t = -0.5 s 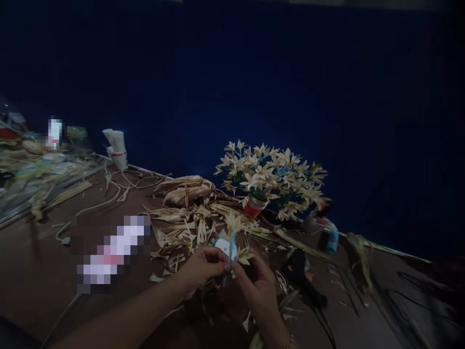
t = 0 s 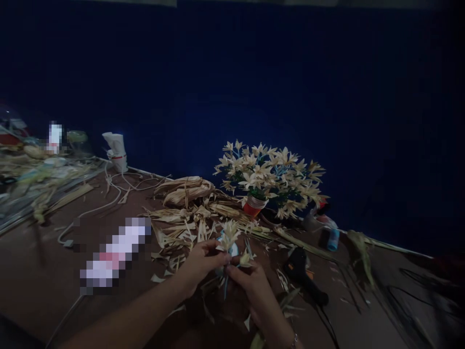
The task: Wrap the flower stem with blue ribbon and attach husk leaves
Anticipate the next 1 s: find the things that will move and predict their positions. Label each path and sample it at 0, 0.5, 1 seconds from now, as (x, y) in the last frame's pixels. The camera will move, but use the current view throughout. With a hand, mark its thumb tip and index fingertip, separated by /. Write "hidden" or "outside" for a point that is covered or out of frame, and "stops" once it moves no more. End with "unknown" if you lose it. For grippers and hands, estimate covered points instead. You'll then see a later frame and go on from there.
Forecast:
husk flower with blue-wrapped stem: (228, 252) (224, 260) (224, 270)
left hand: (229, 255)/(225, 251) (225, 257)/(222, 257) (221, 250)/(220, 248)

